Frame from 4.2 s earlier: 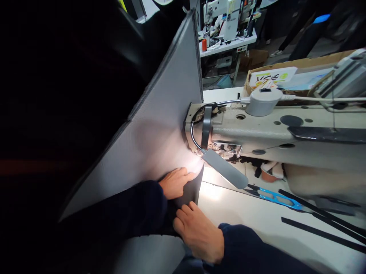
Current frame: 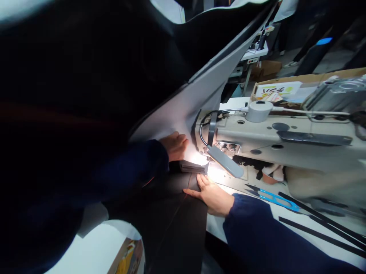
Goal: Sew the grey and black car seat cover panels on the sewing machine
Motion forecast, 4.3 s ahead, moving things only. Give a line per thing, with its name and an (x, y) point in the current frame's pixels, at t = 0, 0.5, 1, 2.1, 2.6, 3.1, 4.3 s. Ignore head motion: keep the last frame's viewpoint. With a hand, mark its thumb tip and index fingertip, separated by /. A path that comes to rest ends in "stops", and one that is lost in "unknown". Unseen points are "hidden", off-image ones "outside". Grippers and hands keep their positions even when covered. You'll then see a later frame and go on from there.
grey and black car seat cover: (154, 129) (137, 140) (140, 135) (138, 146) (139, 151) (140, 153) (147, 160)
left hand: (182, 150)/(179, 153) (164, 179)/(167, 181) (166, 183)/(167, 186) (183, 195)/(182, 198) (185, 201)/(187, 205) (183, 208)/(188, 203) (217, 195)/(212, 185)
right hand: (202, 203)/(189, 188) (197, 190)/(196, 182) (200, 191)/(199, 187) (207, 182)/(200, 179) (209, 186)/(201, 175) (208, 188)/(200, 177) unknown

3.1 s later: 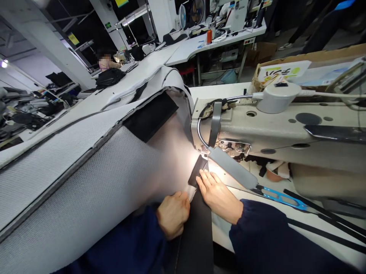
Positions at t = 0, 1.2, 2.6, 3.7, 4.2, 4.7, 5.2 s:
grey and black car seat cover: (126, 156) (134, 165) (137, 165) (141, 151) (144, 144) (148, 145) (149, 142)
left hand: (180, 217)/(186, 209) (219, 202)/(212, 189) (192, 194)/(199, 178) (192, 190)/(201, 187) (199, 171)/(204, 176) unknown

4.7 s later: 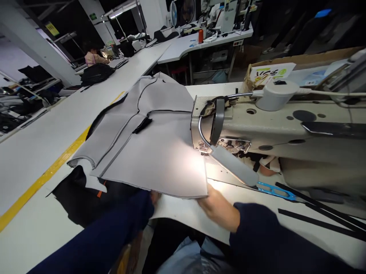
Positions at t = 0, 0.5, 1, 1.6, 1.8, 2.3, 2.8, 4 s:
grey and black car seat cover: (143, 145) (144, 141) (142, 142) (143, 142) (142, 142) (143, 141) (141, 138) (147, 125)
right hand: (196, 196)/(188, 189) (185, 235)/(180, 219) (204, 222)/(197, 212) (205, 221)/(196, 209) (204, 219)/(196, 210) (205, 221)/(197, 210) (204, 210)/(196, 199) (205, 178)/(199, 173)

